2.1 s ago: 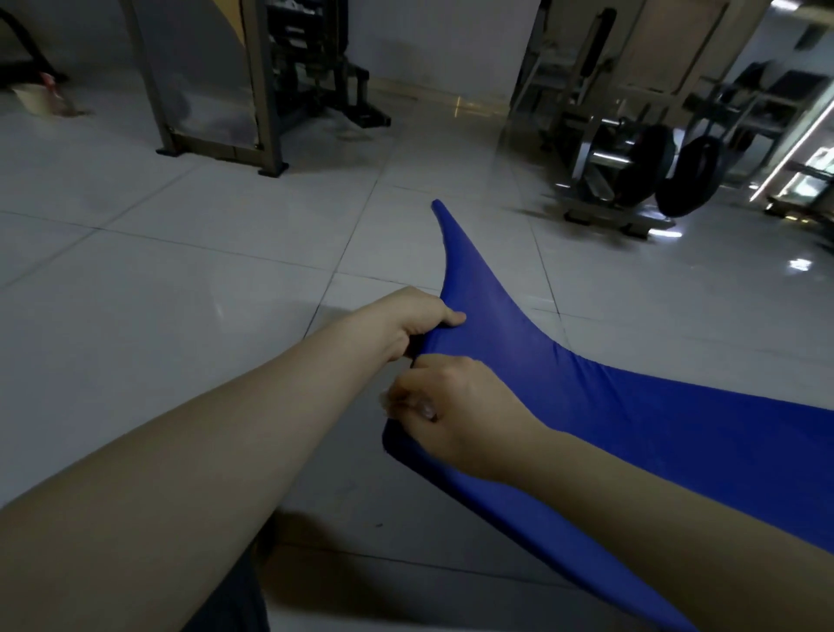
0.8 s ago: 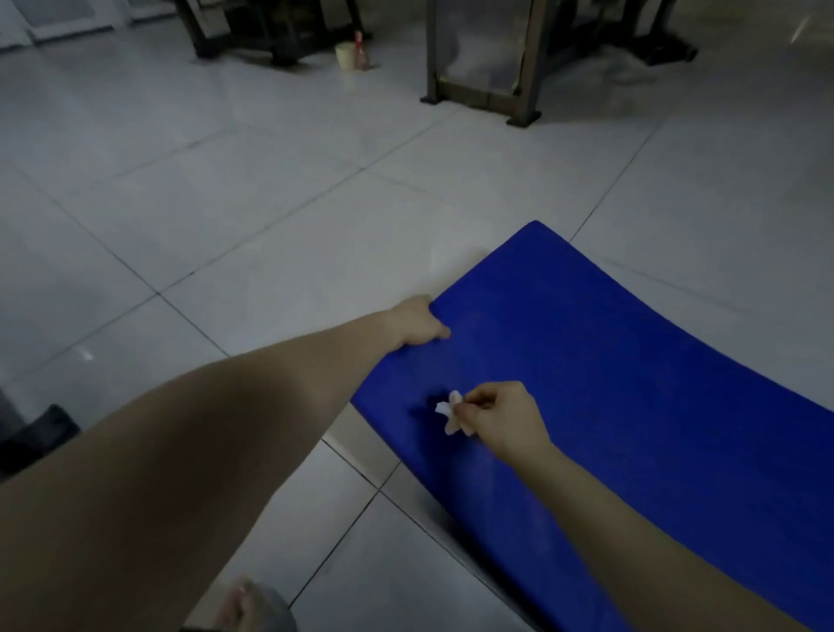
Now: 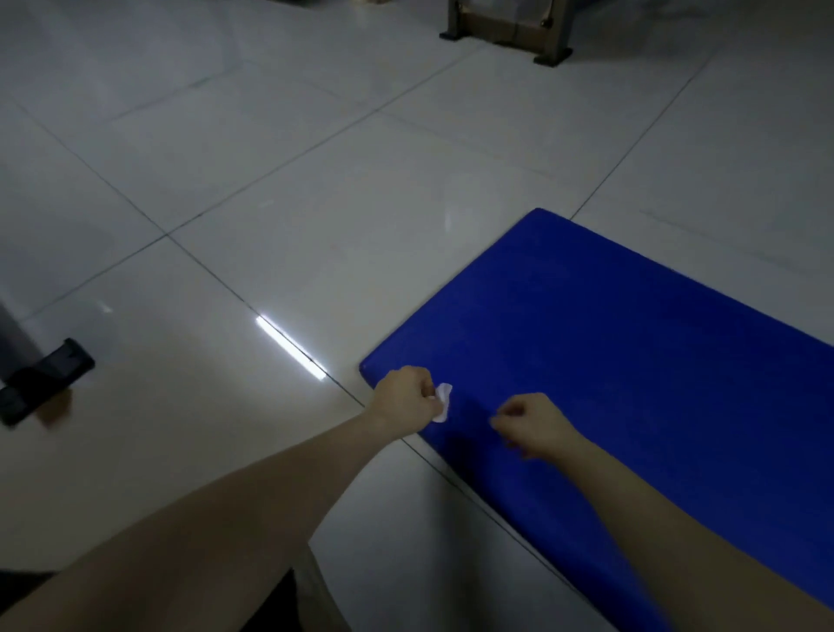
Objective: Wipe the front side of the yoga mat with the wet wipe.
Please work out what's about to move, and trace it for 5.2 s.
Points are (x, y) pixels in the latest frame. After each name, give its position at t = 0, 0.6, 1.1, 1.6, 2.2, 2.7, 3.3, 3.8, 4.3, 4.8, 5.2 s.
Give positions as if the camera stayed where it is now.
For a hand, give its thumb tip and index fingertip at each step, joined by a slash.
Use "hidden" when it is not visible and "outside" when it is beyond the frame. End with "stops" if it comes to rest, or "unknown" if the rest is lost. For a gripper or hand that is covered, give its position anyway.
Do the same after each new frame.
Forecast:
blue yoga mat: (665, 397) (665, 397) (665, 397) (665, 397) (665, 397) (665, 397) (665, 397) (665, 397) (614, 397) (561, 368) (561, 368)
white wet wipe: (442, 401) (388, 365) (435, 408) (417, 397) (387, 367) (449, 424) (440, 420) (435, 432) (371, 360) (344, 368) (367, 364)
left hand: (440, 391)/(422, 402) (388, 358)/(378, 372) (435, 405)/(426, 417) (421, 399)/(412, 409) (383, 368)/(381, 378) (442, 426)/(439, 421) (443, 419)/(439, 430) (467, 427)/(445, 435) (400, 369)/(387, 372) (347, 373)/(340, 379) (359, 366)/(353, 366)
right hand: (497, 419)/(505, 429) (526, 501)/(571, 438) (523, 497)/(570, 438) (523, 500)/(565, 452) (524, 499)/(566, 450) (526, 498)/(567, 448) (526, 502)/(565, 459) (532, 541)/(567, 470) (489, 493)/(499, 431) (478, 482)/(526, 442) (482, 466)/(523, 448)

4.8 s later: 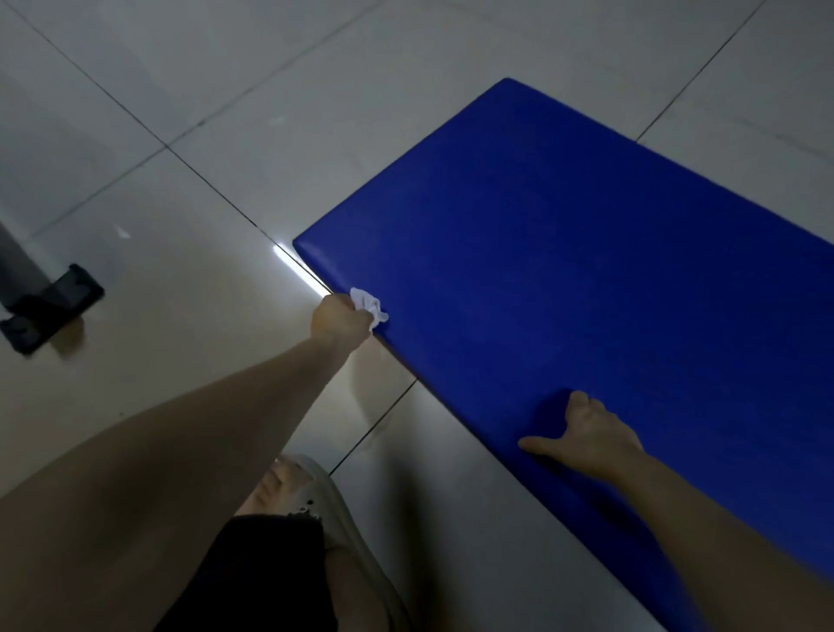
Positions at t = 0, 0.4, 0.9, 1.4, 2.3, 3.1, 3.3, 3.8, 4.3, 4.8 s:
white wet wipe: (369, 308) (395, 304) (399, 329) (377, 322) (402, 334) (421, 348) (429, 357) (450, 381) (472, 407) (490, 413)
left hand: (373, 313)/(364, 318) (386, 305)/(379, 305) (403, 322)/(393, 328) (374, 313)/(372, 313) (397, 327)/(391, 332) (418, 347)/(413, 350) (522, 436)/(517, 436) (407, 361)/(403, 361) (470, 407)/(468, 406) (493, 411)/(483, 415)
right hand: (520, 437)/(572, 394) (525, 420)/(568, 401) (523, 415)/(564, 412) (526, 419)/(560, 407) (520, 449)/(565, 409) (521, 449)/(565, 410) (523, 446)/(565, 408) (521, 449)/(565, 410) (521, 449)/(566, 410) (528, 449)/(570, 404)

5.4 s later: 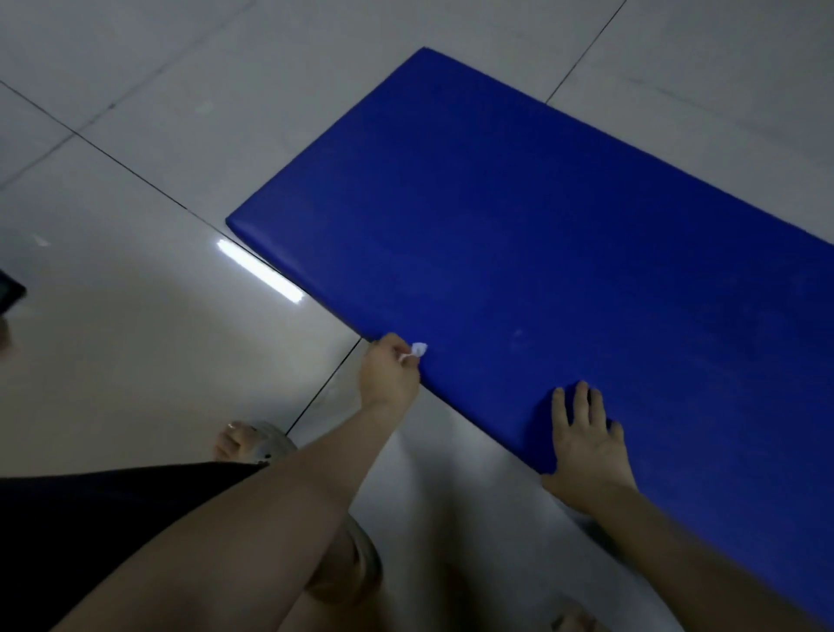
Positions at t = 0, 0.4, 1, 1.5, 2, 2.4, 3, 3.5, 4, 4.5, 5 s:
blue yoga mat: (573, 284) (578, 268) (518, 263) (531, 265) stops
white wet wipe: (414, 351) (412, 303) (339, 310) (350, 297) (444, 364) (347, 297) (441, 366) (454, 364) (396, 326) (511, 407) (408, 329)
left hand: (421, 346)/(410, 358) (423, 302)/(422, 298) (350, 305)/(337, 313) (355, 286)/(340, 301) (449, 376)/(445, 356) (350, 283)/(343, 315) (445, 356)/(425, 364) (458, 360)/(446, 378) (407, 315)/(387, 336) (510, 419)/(511, 401) (406, 334)/(397, 339)
right hand: (530, 465)/(561, 383) (543, 429)/(553, 360) (514, 396)/(539, 391) (524, 403)/(550, 401) (524, 402)/(551, 400) (523, 400)/(551, 400) (520, 401)/(548, 390) (519, 399)/(546, 388) (520, 400)/(548, 391) (514, 428)/(547, 376) (512, 427)/(544, 377)

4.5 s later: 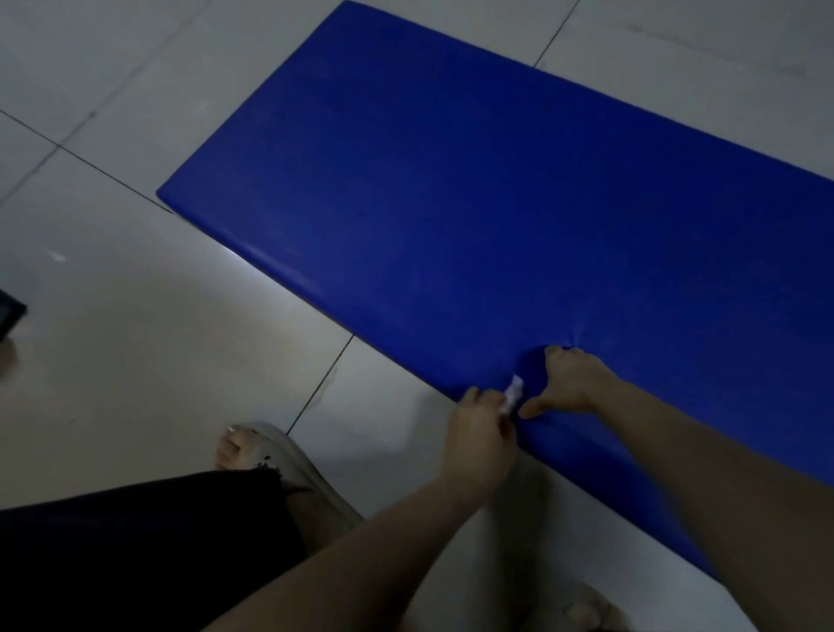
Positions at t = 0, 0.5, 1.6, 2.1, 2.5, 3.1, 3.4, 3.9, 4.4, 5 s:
blue yoga mat: (537, 241) (537, 241) (537, 241) (537, 241) (566, 227) (479, 221) (472, 217) stops
white wet wipe: (512, 394) (402, 319) (487, 376) (488, 396) (475, 327) (323, 303) (340, 290) (342, 310) (333, 314) (353, 324)
left hand: (511, 406)/(513, 387) (400, 325)/(392, 331) (483, 392)/(481, 378) (489, 383)/(464, 402) (486, 324)/(472, 334) (332, 300)/(317, 323) (330, 292)/(326, 304) (324, 309)/(330, 299) (326, 305)/(313, 314) (358, 320)/(353, 333)
right hand: (518, 414)/(551, 357) (516, 413)/(549, 359) (529, 413)/(550, 376) (544, 438)/(580, 380) (562, 426)/(590, 342) (456, 383)/(482, 330) (464, 371)/(492, 333) (472, 377)/(487, 317) stops

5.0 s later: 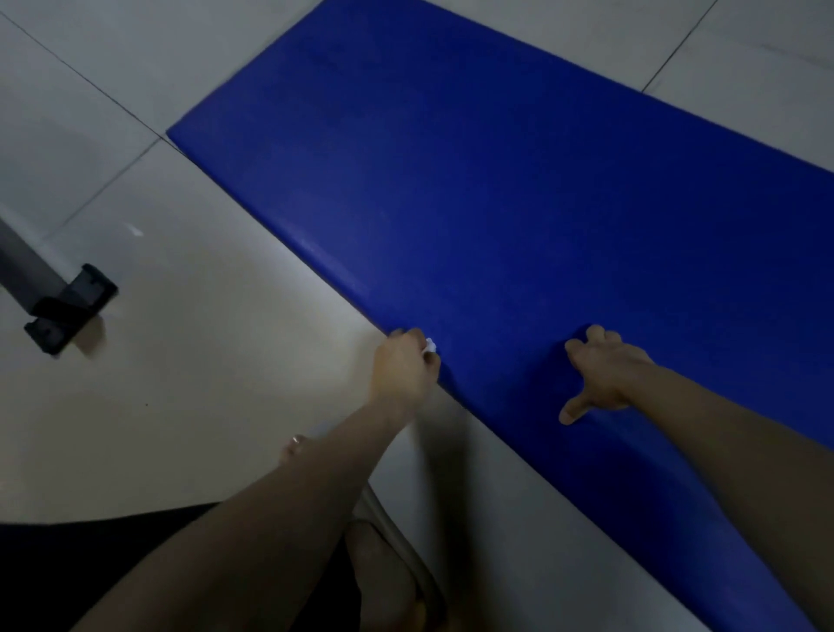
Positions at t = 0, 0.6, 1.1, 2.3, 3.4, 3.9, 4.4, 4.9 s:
white wet wipe: (429, 347) (414, 321) (512, 413) (441, 340) (508, 405) (457, 362) (555, 459) (507, 398)
left hand: (434, 344)/(428, 356) (410, 311)/(401, 317) (506, 411)/(504, 415) (445, 339)/(437, 358) (512, 412)/(514, 410) (463, 358)/(454, 373) (554, 464)/(558, 470) (503, 398)/(498, 411)
right hand: (554, 421)/(571, 352) (553, 421)/(571, 360) (562, 440)/(592, 377) (597, 494)/(629, 433) (599, 495)/(627, 432) (598, 495)/(626, 431) (600, 494)/(626, 431) (602, 495)/(624, 421)

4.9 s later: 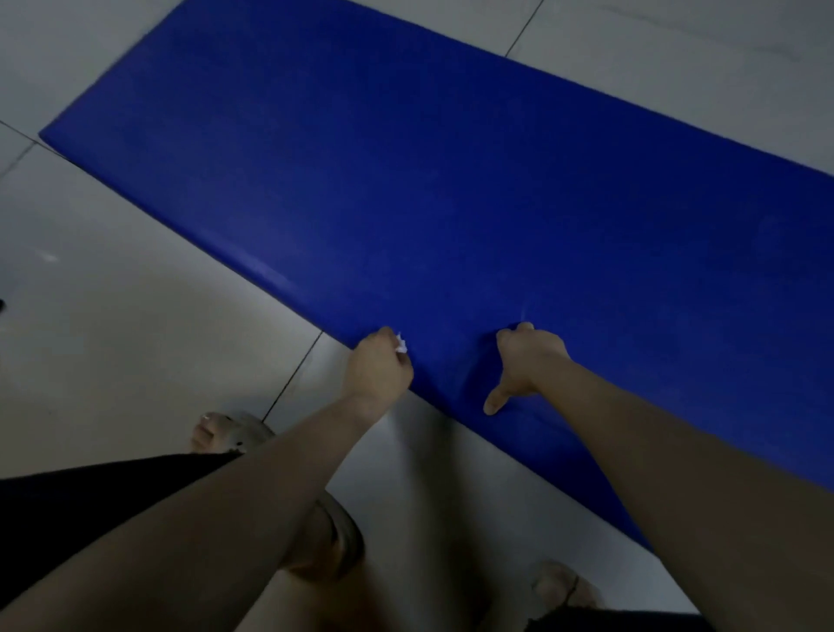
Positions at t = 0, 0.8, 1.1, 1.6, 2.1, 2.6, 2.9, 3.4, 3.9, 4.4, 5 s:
blue yoga mat: (453, 206) (476, 210) (473, 191) (443, 195) stops
white wet wipe: (400, 344) (448, 382) (374, 295) (329, 301) (369, 323) (319, 286) (405, 323) (317, 281) (376, 323) (385, 343) (446, 371)
left hand: (398, 345)/(393, 357) (457, 369)/(453, 375) (384, 283)/(376, 289) (336, 285)/(313, 302) (372, 318)/(368, 338) (317, 277)/(312, 290) (400, 321)/(399, 332) (315, 267)/(304, 273) (380, 321)/(368, 331) (383, 334)/(383, 332) (449, 367)/(444, 378)
right hand: (486, 412)/(506, 349) (541, 469)/(566, 412) (460, 385)/(489, 345) (474, 390)/(511, 340) stops

